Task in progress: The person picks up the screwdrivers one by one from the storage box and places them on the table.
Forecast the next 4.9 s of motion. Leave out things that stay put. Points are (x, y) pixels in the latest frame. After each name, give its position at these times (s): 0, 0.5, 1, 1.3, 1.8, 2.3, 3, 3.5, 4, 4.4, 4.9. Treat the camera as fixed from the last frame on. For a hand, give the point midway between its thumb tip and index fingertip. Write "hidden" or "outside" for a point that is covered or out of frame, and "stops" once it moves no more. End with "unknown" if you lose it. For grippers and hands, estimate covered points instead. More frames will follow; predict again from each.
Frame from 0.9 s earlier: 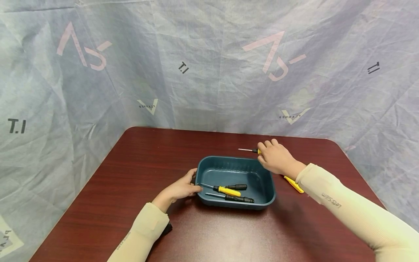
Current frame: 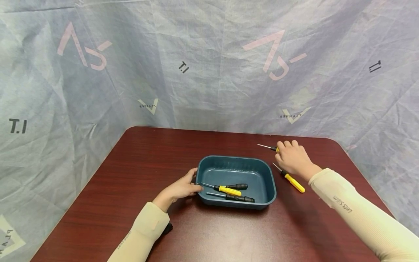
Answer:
yellow-handled screwdriver: (278, 150) (282, 153) (289, 158) (294, 163) (296, 168) (296, 171) stops
right hand: (281, 153) (286, 154) (292, 161) (296, 165) (299, 169) (298, 172) (297, 173) (297, 175) (297, 174) (297, 174) (295, 170)

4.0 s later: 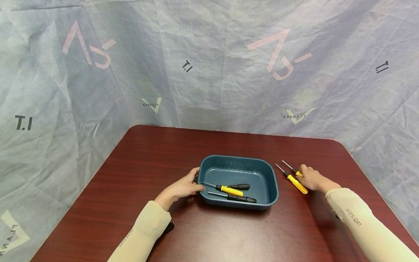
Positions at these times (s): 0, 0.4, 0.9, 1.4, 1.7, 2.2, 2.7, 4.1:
right hand: (300, 176) (300, 176) (298, 171) (292, 163) (287, 158) (278, 155) (267, 155) (237, 163)

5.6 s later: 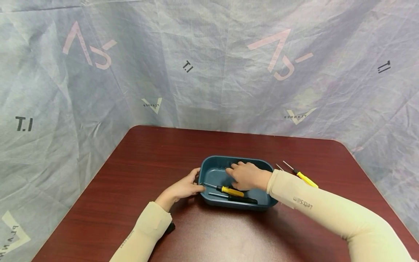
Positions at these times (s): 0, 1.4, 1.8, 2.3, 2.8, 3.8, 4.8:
black-handled screwdriver: (234, 187) (234, 187) (235, 184) (234, 181) (235, 176) (236, 170) (244, 157)
right hand: (230, 180) (233, 186) (231, 184) (229, 182) (229, 177) (230, 169) (243, 159)

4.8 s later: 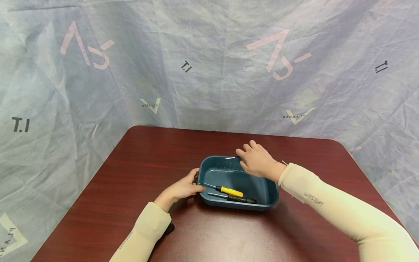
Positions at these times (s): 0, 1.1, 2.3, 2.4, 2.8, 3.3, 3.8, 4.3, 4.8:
black-handled screwdriver: (243, 157) (267, 151) (288, 149) (290, 150) (297, 151) (305, 154) (311, 160) (310, 166) (308, 170)
right hand: (242, 159) (266, 152) (288, 151) (289, 151) (296, 152) (303, 154) (310, 159) (309, 165) (308, 169)

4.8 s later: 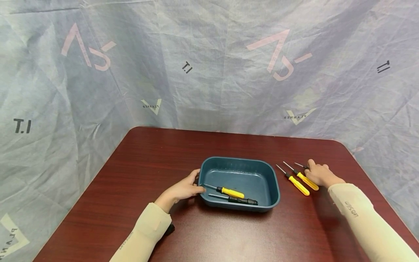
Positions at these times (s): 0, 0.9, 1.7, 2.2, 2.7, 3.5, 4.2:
right hand: (309, 170) (309, 172) (309, 172) (309, 173) (306, 166) (287, 154) (266, 157)

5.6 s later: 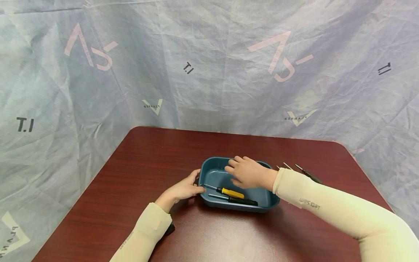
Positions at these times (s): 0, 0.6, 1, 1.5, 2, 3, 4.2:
yellow-handled screwdriver: (224, 191) (224, 191) (224, 191) (225, 189) (224, 189) (225, 182) (229, 172)
right hand: (231, 177) (224, 186) (226, 190) (224, 191) (223, 191) (222, 184) (227, 174)

